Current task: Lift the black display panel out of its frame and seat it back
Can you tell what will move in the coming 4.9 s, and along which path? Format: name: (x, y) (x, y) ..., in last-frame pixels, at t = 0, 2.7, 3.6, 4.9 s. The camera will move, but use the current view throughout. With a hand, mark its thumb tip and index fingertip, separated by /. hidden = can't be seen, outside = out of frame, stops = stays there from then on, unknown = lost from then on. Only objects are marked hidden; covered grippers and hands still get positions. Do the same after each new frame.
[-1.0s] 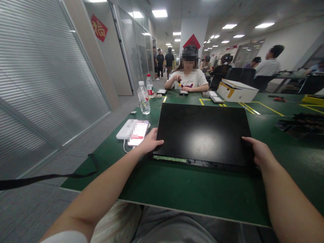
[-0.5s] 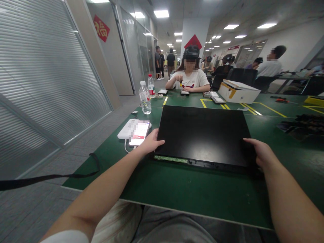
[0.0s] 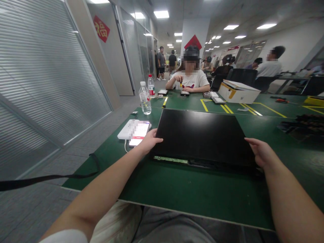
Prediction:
left hand: (164, 142)/(164, 130) (170, 149)/(170, 140) stops
right hand: (242, 140)/(235, 138) (242, 143)/(243, 137) (241, 145)/(240, 140) (237, 146)/(235, 143)

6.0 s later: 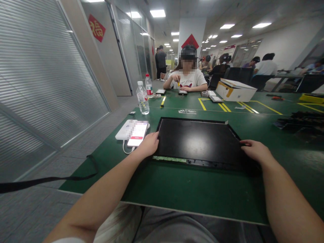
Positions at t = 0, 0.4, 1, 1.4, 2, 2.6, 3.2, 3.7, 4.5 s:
left hand: (157, 140)/(161, 135) (155, 139)/(160, 137) (154, 138)/(159, 136) (159, 135)/(157, 127) (157, 137)/(157, 128) (158, 137)/(156, 129) (161, 140)/(156, 131) (159, 138)/(155, 131) (158, 136)/(154, 128)

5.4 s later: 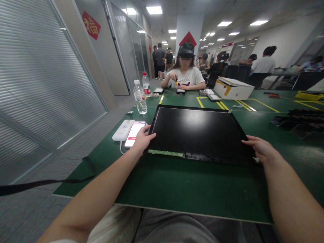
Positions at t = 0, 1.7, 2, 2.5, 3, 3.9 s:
black display panel: (197, 131) (198, 125) (199, 126) (197, 131) (196, 136) (196, 138)
left hand: (157, 135)/(151, 126) (157, 131)/(150, 122) (157, 132)/(150, 123) (159, 135)/(152, 126) (161, 136)/(155, 127) (161, 136)/(158, 127)

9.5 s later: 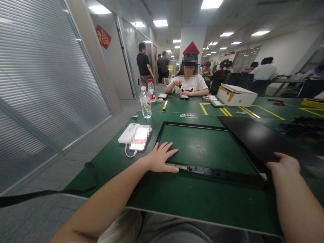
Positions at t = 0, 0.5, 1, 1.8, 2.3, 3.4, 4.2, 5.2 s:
black display panel: hidden (270, 135) (241, 129) (212, 133) (198, 134) (199, 138) (201, 141) (200, 144)

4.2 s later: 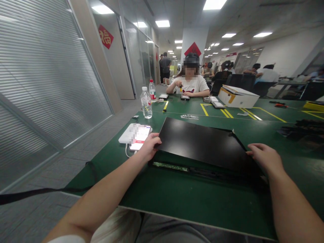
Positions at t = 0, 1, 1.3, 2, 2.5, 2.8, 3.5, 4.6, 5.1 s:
left hand: (161, 142)/(159, 135) (165, 143)/(163, 135) (165, 144)/(163, 136) (165, 143)/(163, 136) (166, 146)/(166, 141) (166, 148)/(166, 145) (164, 147)/(164, 142) (157, 144)/(163, 143) (164, 153)/(166, 143)

